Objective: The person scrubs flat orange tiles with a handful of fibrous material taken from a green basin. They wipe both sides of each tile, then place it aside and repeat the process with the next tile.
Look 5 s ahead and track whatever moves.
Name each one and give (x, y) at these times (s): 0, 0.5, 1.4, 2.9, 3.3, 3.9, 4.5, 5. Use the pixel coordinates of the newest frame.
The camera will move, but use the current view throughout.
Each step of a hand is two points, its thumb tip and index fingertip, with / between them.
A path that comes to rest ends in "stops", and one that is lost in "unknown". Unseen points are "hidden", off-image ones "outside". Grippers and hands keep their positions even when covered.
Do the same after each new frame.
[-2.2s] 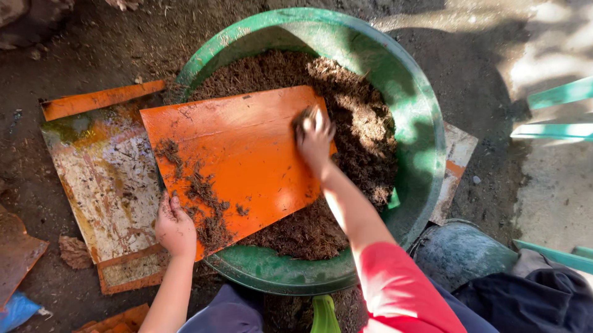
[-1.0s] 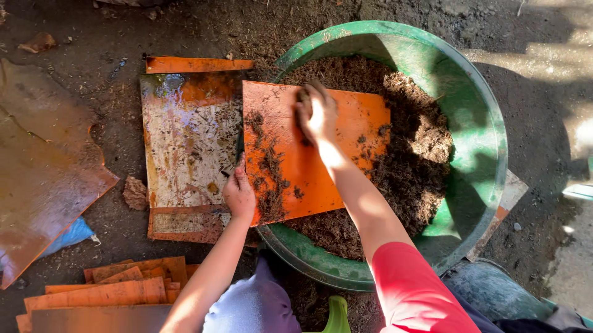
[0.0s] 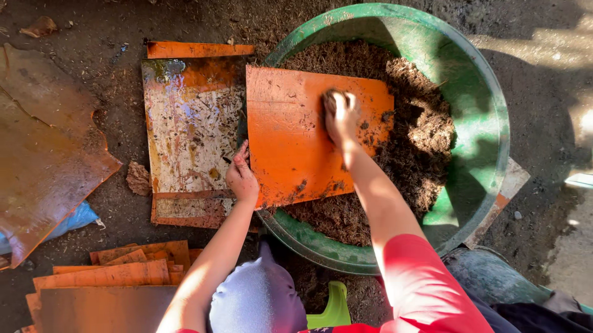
orange tile: (317, 134) (317, 134) (308, 130) (294, 138) (300, 139) (297, 140) (300, 139) (311, 134)
handful of brown fiber: (335, 104) (274, 176) (307, 177) (386, 110) (240, 115) (295, 95) (385, 141) (346, 176)
left hand: (237, 156)/(246, 142) (230, 156)/(219, 140) (229, 129)/(236, 137) (229, 171)/(228, 151) (234, 170)/(229, 151) (225, 173)/(226, 151) (234, 166)/(231, 148) (245, 155)/(245, 134)
right hand: (326, 104)/(326, 89) (273, 188)/(268, 176) (297, 191)/(292, 180) (379, 109)/(386, 98) (241, 124)/(236, 110) (305, 96)/(301, 84) (384, 146)/(387, 131) (341, 183)/(347, 165)

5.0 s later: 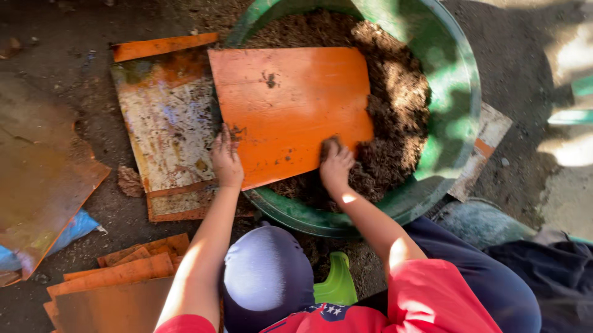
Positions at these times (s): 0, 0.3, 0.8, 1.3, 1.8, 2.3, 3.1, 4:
orange tile: (290, 113) (295, 113) (295, 111) (289, 111) (277, 113) (233, 114) (254, 112) (260, 114)
handful of brown fiber: (332, 150) (277, 78) (238, 133) (317, 138) (363, 131) (231, 162) hidden (256, 116)
left hand: (229, 144)/(224, 123) (234, 146)/(227, 125) (231, 145)/(209, 129) (228, 140)/(213, 123) (223, 137)/(207, 127) (147, 152)/(143, 142) (170, 155)/(163, 144) (183, 151)/(179, 148)
right hand: (329, 158)/(332, 139) (263, 79)/(274, 57) (241, 143)/(229, 117) (311, 145)/(314, 133) (354, 134)/(364, 115) (223, 180)/(222, 156) (346, 175)/(363, 154) (230, 140)/(226, 115)

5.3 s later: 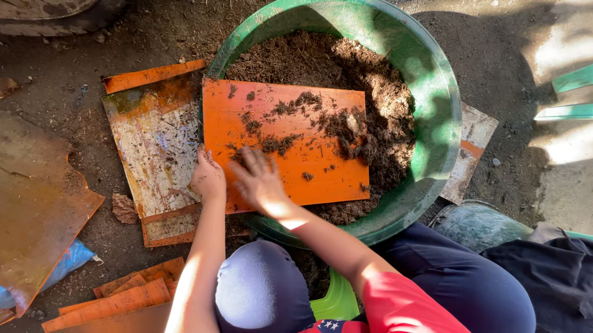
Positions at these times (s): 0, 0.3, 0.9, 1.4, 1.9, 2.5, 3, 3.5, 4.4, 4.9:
orange tile: (285, 144) (283, 147) (286, 145) (340, 130) (331, 115) outside outside outside stops
handful of brown fiber: (255, 153) (261, 118) hidden hidden hidden hidden hidden hidden hidden hidden
left hand: (211, 159)/(199, 148) (207, 166)/(199, 153) (211, 143)/(206, 143) (257, 77)/(248, 66) (266, 76)/(246, 56) outside outside (149, 301)/(129, 302) (257, 195)/(243, 172) (244, 210)/(251, 189)
right hand: (246, 172)/(234, 157) (246, 134)/(236, 108) (362, 145)/(360, 136) (283, 116)/(288, 87) (361, 141)/(350, 136) (349, 90)/(337, 91) (358, 85)/(364, 66) (337, 95)/(339, 75) (358, 127)/(354, 113) (386, 133)/(383, 122)

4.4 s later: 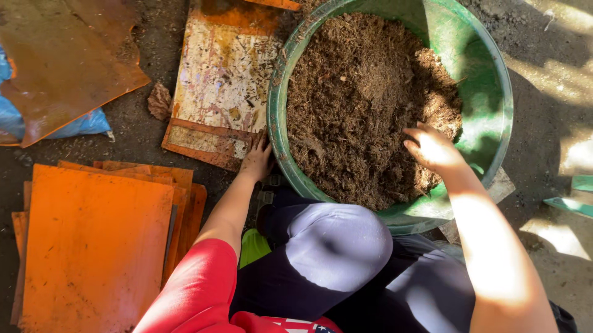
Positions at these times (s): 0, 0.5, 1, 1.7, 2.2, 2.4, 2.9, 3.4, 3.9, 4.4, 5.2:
stained white and orange tile: (227, 67) (227, 67) (227, 67) (226, 67) (225, 66) (225, 65) (206, 51) (106, 20) (348, 83) (333, 117) (336, 104)
left hand: (278, 162)/(275, 135) (257, 171)/(272, 155) (224, 125)/(218, 114) (223, 125)/(227, 125) (239, 124)/(243, 122) (237, 120)/(241, 119) (195, 100)/(205, 95) (81, 88)/(88, 88) (277, 73)/(274, 68) (282, 105)/(279, 100) (284, 105)/(275, 89)
right hand: (406, 143)/(406, 129) (423, 163)/(423, 152) (420, 161)/(423, 149) (419, 159)/(420, 146) (419, 160)/(420, 147) (418, 160)/(418, 147) (411, 155)/(412, 142) (418, 129)/(418, 115) (410, 129)/(410, 116) (368, 195)/(378, 188) (342, 190)/(353, 164)

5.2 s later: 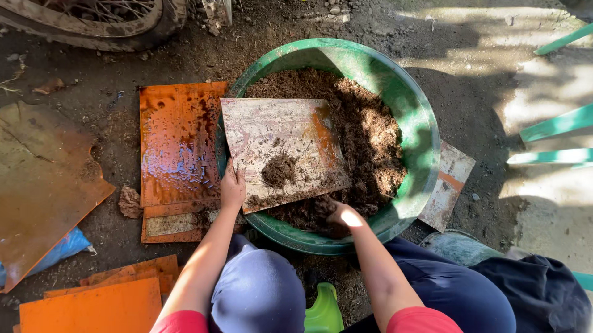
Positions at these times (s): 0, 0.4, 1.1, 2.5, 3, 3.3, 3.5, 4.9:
stained white and orange tile: (284, 151) (285, 153) (288, 149) (293, 152) (284, 159) (281, 160) (281, 159) (279, 168)
handful of brown fiber: (325, 209) (289, 162) (319, 152) (317, 169) (281, 135) (295, 159) (340, 157) (322, 121)
left hand: (240, 168)/(229, 156) (242, 171)/(232, 160) (251, 171)/(240, 159) (257, 176)/(246, 163) (251, 182)/(243, 168) (250, 181)/(241, 172) (248, 183)/(240, 174) (255, 191)/(240, 178)
right hand: (323, 222)/(325, 194) (273, 162)/(287, 144) (309, 155)/(331, 140) (308, 167)/(320, 164) (269, 130)/(273, 119) (289, 175)/(287, 161) (326, 162)/(332, 150) (311, 124)/(318, 112)

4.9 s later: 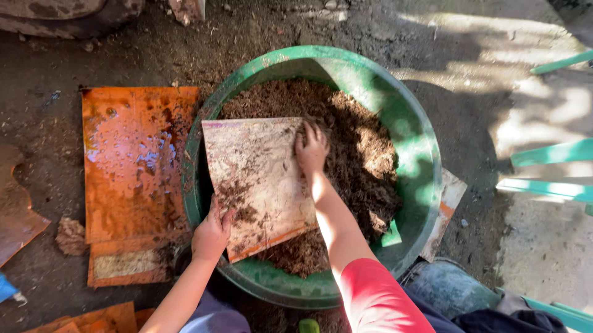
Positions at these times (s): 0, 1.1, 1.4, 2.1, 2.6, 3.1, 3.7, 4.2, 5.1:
stained white and orange tile: (259, 185) (265, 184) (271, 181) (278, 173) (280, 171) (281, 176) (284, 181) (281, 186) (276, 190)
handful of brown fiber: (310, 132) (335, 136) (348, 166) (342, 205) (257, 171) (239, 122) (251, 120) (333, 138) (340, 143)
left hand: (231, 213)/(214, 197) (232, 212)/(213, 195) (234, 211)/(218, 195) (244, 194)/(228, 179) (238, 193)/(228, 181) (238, 203)/(228, 195) (237, 210)/(229, 201) (235, 216)/(231, 199) (237, 214)/(222, 203)
right hand: (298, 136)/(306, 122) (324, 130)/(334, 123) (338, 170)/(340, 155) (331, 194)/(334, 184) (247, 184)/(244, 156) (234, 137)/(233, 112) (242, 137)/(234, 116) (318, 150)/(328, 130) (335, 146)/(340, 133)

